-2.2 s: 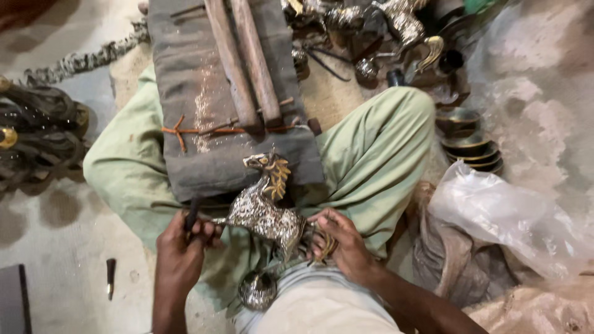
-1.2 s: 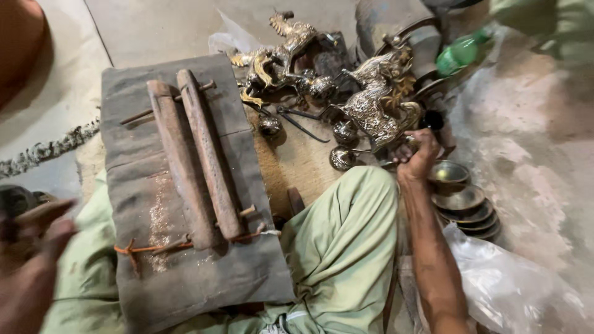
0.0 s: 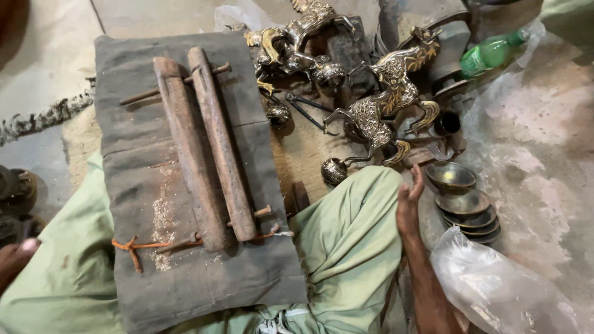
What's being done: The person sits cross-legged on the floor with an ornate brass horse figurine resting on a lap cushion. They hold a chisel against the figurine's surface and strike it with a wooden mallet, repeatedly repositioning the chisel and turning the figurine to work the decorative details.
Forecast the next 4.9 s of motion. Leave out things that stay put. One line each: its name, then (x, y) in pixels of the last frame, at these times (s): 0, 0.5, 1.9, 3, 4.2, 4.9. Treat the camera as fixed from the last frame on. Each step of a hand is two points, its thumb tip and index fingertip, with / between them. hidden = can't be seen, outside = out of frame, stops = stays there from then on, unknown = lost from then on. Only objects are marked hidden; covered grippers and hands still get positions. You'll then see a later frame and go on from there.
ornate brass horse figurine: (311, 20) (311, 20) (308, 87) (100, 200) (257, 264) (246, 279)
dark metal chisel: hidden (40, 187) (42, 183) hidden (188, 298) (149, 285)
left hand: (72, 242)/(63, 247) (67, 212)/(47, 209) (74, 206)/(50, 203) unknown
right hand: (406, 182)/(417, 162) (283, 175)/(292, 148) (330, 127)/(325, 90) outside (324, 309)/(327, 289) (343, 250)/(341, 248)

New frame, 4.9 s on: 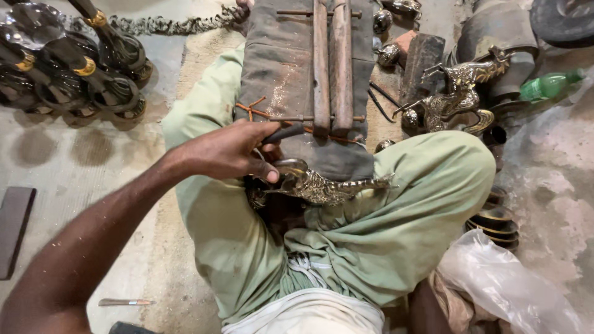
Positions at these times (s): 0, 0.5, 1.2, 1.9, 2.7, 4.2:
ornate brass horse figurine: (317, 188) (313, 184) (310, 211) (303, 220) (295, 221) (303, 209)
dark metal chisel: (283, 135) (283, 173) (283, 235) (237, 235) (265, 225) (291, 190)
left hand: (278, 178)/(272, 150) (276, 180)/(273, 175) (316, 261)/(292, 250) (272, 251)/(258, 241) (287, 249)/(269, 211) (294, 212)/(285, 183)
right hand: (384, 212)/(381, 211) (375, 221)/(370, 223) (378, 226)/(370, 230) (393, 210)/(381, 217) (481, 173)/(478, 159) (419, 140)/(389, 106)

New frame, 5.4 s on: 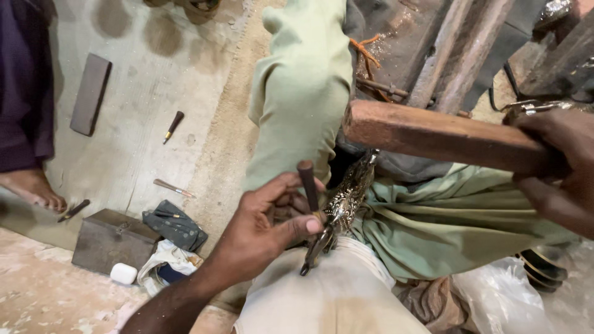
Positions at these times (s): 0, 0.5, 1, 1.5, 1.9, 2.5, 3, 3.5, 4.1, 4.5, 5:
ornate brass horse figurine: (345, 202) (346, 200) (346, 206) (348, 204) (342, 211) (344, 208) (337, 222) (341, 214) (342, 217) (361, 180) (361, 180)
dark metal chisel: (309, 187) (322, 187) (319, 204) (330, 201) (320, 214) (318, 219) (308, 227) (296, 227) hidden hidden hidden
wooden mallet stick: (459, 139) (447, 115) (430, 156) (450, 150) (444, 160) (447, 155) (417, 168) (404, 165) (419, 169) (392, 205) (391, 209)
left hand: (320, 222)/(321, 187) (319, 221)/(319, 183) (316, 233)/(323, 189) (301, 233)/(326, 191) (301, 238)/(325, 201) (305, 239)/(321, 209) (301, 243)/(315, 224) (297, 238)/(307, 222) (296, 234)/(305, 214) (286, 252)/(310, 242) (295, 257)/(308, 244)
right hand: (518, 183)/(510, 128) (492, 181)/(483, 135) (503, 191)/(500, 131) (509, 192)/(498, 157) (509, 187)/(498, 153) (510, 187)/(489, 136) (524, 181)/(496, 130) (491, 183)/(476, 133) (481, 174)/(467, 122) (497, 189)/(467, 148) (490, 194)/(459, 151)

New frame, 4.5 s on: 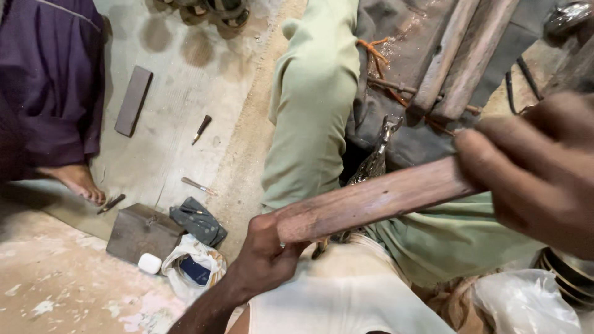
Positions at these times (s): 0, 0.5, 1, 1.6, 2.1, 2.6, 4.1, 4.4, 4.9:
ornate brass horse figurine: (369, 172) (369, 171) (368, 179) (363, 193) (361, 198) (359, 201) (363, 193) (376, 164) (429, 58)
dark metal chisel: hidden hidden hidden hidden hidden hidden (315, 201) (326, 115) (404, 74)
wooden mallet stick: (399, 195) (397, 197) (385, 221) (393, 220) (392, 232) (380, 263) outside outside outside
left hand: (297, 239)/(319, 229) (305, 243)/(318, 231) (312, 257)/(313, 241) (308, 265)/(313, 243) (314, 269)/(311, 250) (317, 272)/(319, 251) (344, 212)/(331, 211) (373, 160)/(347, 136) (420, 102)/(395, 89)
right hand: (504, 178)/(469, 136) (495, 182)/(460, 138) (493, 191)/(465, 136) (485, 201)/(456, 149) (502, 204)/(463, 156) (468, 216)/(443, 165) outside outside outside

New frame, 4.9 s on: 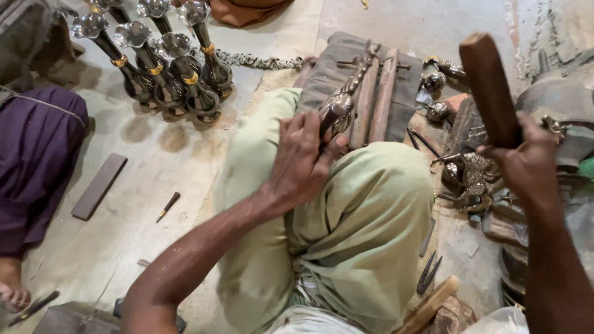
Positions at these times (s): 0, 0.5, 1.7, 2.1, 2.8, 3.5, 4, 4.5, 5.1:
ornate brass horse figurine: (340, 109) (346, 107) (368, 67) (365, 61) (362, 65) (359, 71) (359, 75) (355, 81) (353, 85)
dark metal chisel: (328, 121) (329, 96) (379, 92) (374, 82) (377, 88) (382, 97) (382, 100) (385, 104) (376, 108)
wooden mallet stick: (492, 95) (469, 113) (537, 66) (503, 67) (479, 85) (543, 70) (516, 68) (524, 72) (497, 101)
left hand: (342, 137)/(325, 131) (344, 135)/(327, 118) (334, 111)/(388, 66) (337, 111)/(380, 59) (352, 116)/(381, 77) (354, 119)/(386, 79) (357, 122)/(387, 79) (353, 125)/(391, 86) (339, 130)/(376, 91)
right hand: (479, 150)/(494, 130) (458, 162)/(473, 136) (522, 120)/(536, 93) (538, 96)/(550, 74) (524, 105)/(536, 76) (523, 117)/(533, 99) (518, 120)/(551, 83) (518, 126)/(538, 105) (512, 125)/(553, 101)

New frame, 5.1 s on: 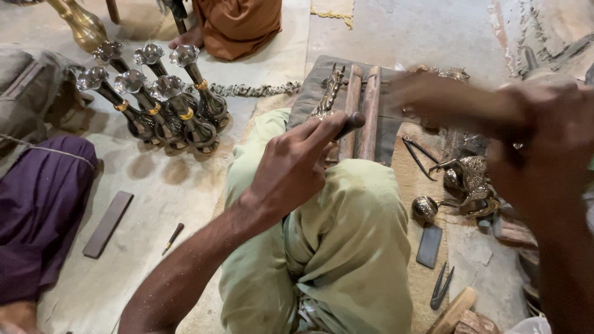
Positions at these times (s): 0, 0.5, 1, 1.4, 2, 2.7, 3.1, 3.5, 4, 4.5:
ornate brass horse figurine: (325, 108) (322, 114) (321, 114) (321, 116) (321, 117) (321, 120) (324, 126) (320, 117) (328, 109) (285, 150)
dark metal chisel: (349, 126) (355, 134) (345, 132) (353, 138) (344, 140) (343, 139) (306, 92) (316, 83) (287, 20) (258, 24)
wooden mallet stick: (469, 107) (501, 101) (527, 88) (538, 87) (439, 133) (439, 124) (449, 123) (415, 145) (426, 58) (353, 160)
left hand: (319, 150)/(346, 111) (315, 155)/(353, 119) (309, 157)/(340, 116) (322, 157)/(350, 124) (325, 159)/(347, 129) (322, 161)/(340, 125) (313, 116)/(310, 100) (317, 126)/(308, 101) (274, 58)/(276, 40) (290, 62)/(283, 41)
right hand: (488, 128)/(522, 101) (484, 136)/(521, 113) (494, 144)/(495, 132) (481, 135)/(517, 101) (488, 142)/(500, 120) (479, 133)/(498, 123) (444, 159)/(467, 139) (412, 182)/(426, 161) (408, 93)/(410, 47) (347, 244)/(330, 172)

